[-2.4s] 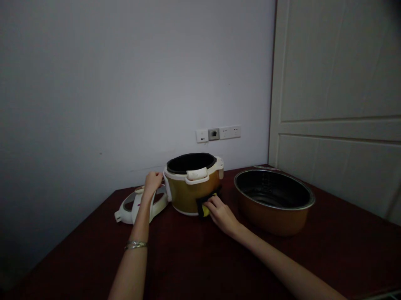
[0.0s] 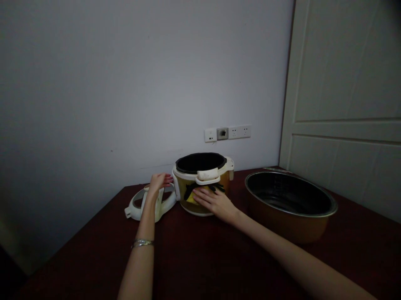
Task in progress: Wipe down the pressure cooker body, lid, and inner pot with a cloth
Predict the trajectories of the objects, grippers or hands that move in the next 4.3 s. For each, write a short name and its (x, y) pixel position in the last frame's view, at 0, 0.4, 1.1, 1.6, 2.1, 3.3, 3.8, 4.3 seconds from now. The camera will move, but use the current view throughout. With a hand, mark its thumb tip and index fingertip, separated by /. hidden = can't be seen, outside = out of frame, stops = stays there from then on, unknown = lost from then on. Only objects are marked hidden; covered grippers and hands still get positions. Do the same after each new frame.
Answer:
yellow and black cloth: (195, 193) (207, 209) (219, 198) (223, 188) (227, 201) (228, 150) (212, 150) (212, 150)
left hand: (167, 175)/(171, 177) (168, 175)/(171, 176) (167, 174)/(171, 175) (168, 174)/(171, 175) (169, 174)/(172, 175) (177, 167)/(178, 176) (203, 180)/(205, 183) (198, 172)/(205, 178)
right hand: (206, 202)/(194, 197) (214, 218)/(204, 215) (226, 209)/(216, 198) (222, 197)/(224, 183) (228, 219)/(223, 202) (225, 143)/(226, 143) (208, 149)/(209, 153) (210, 153)/(214, 155)

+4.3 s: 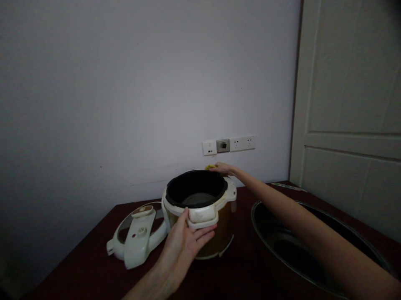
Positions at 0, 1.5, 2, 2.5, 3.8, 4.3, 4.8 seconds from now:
yellow and black cloth: (211, 167) (237, 181) (236, 178) (234, 173) (187, 235) (186, 221) (200, 241)
left hand: (190, 209)/(201, 212) (166, 187)/(180, 193) (165, 186)/(175, 193) (147, 186)/(155, 194) (154, 193)/(161, 189) (158, 195)/(161, 192) (161, 196)/(162, 192)
right hand: (209, 171)/(213, 174) (226, 177)/(230, 174) unknown

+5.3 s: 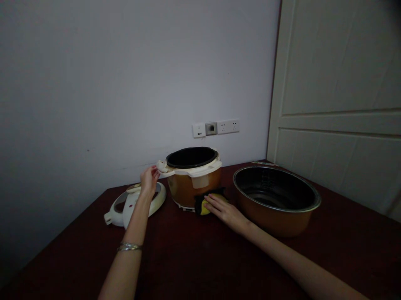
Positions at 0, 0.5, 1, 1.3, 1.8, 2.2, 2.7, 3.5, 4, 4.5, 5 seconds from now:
yellow and black cloth: (207, 203) (212, 182) (201, 210) (176, 190) (177, 184) (178, 199) (179, 185) (187, 199) (198, 183) (198, 190) (204, 198)
right hand: (216, 211)/(203, 205) (215, 187)/(213, 176) (204, 219)/(196, 214) (176, 201)/(172, 196) (171, 200)/(166, 194) (173, 209)/(167, 205) (174, 200)/(167, 193) (186, 211)/(178, 206) (198, 199)/(189, 192) (200, 200)/(190, 194) (204, 208)/(194, 204)

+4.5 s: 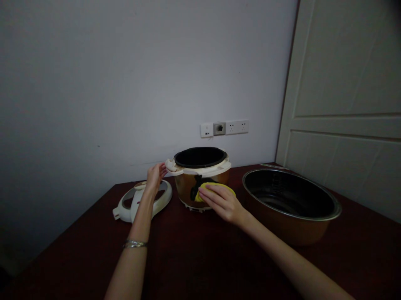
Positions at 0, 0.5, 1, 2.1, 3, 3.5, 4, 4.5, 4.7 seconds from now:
yellow and black cloth: (207, 190) (212, 198) (205, 209) (203, 223) (204, 223) (205, 221) (208, 227) stops
white pressure cooker lid: (140, 201) (140, 201) (140, 201) (140, 201) (146, 203) (143, 203) (122, 226) (132, 243) (137, 244)
left hand: (162, 165)/(165, 164) (162, 165)/(165, 164) (163, 165)/(165, 164) (152, 167)/(155, 165) (155, 187)/(151, 183) (152, 185)/(147, 185) (138, 198)/(135, 195) (148, 211)/(146, 206) (153, 212)/(150, 207)
right hand: (209, 200)/(200, 194) (212, 208)/(202, 204) (211, 225)/(197, 217) (205, 238)/(192, 235) (205, 239)/(191, 236) (207, 237)/(192, 232) (206, 203)/(217, 202) (210, 202)/(213, 204) (210, 202)/(214, 203)

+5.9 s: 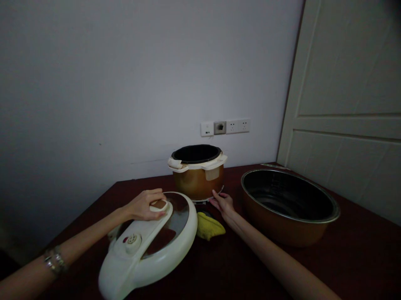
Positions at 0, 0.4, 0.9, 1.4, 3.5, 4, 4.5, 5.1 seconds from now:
yellow and black cloth: (209, 226) (209, 226) (209, 226) (209, 226) (209, 226) (209, 226) (209, 226) (191, 230)
white pressure cooker lid: (149, 238) (140, 238) (133, 224) (132, 227) (133, 225) stops
left hand: (164, 212)/(162, 207) (156, 209)/(152, 206) (145, 198)/(141, 198) (146, 201)/(143, 201) (161, 154)/(168, 155) (158, 152)/(166, 154) (152, 162)/(155, 165) (142, 208)/(140, 203)
right hand: (211, 190)/(219, 193) (199, 193)/(219, 180) unknown

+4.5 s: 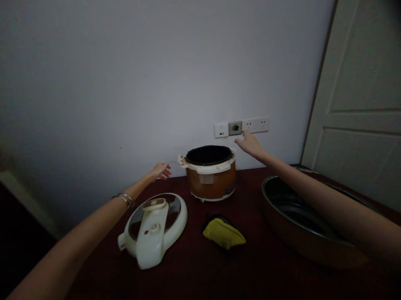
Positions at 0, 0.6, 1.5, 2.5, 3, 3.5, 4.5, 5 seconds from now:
yellow and black cloth: (222, 232) (209, 235) (246, 229) (264, 225) (238, 205) (213, 223) (213, 231) (215, 232)
white pressure cooker lid: (154, 227) (156, 227) (179, 251) (224, 266) (224, 269) (224, 269) (224, 262) (224, 265)
left hand: (168, 165)/(171, 168) (162, 211)/(159, 205) (189, 221)/(180, 215) (232, 227)/(216, 214) (192, 184)/(191, 195) (184, 190)/(184, 197) (212, 248)/(206, 226) (212, 245)/(205, 231)
right hand: (234, 141)/(236, 133) (208, 249)/(202, 229) (250, 242)/(241, 227) (271, 240)/(263, 225) (244, 216)/(236, 204) (212, 235)/(205, 229) (214, 232)/(206, 227) (217, 235)/(213, 233)

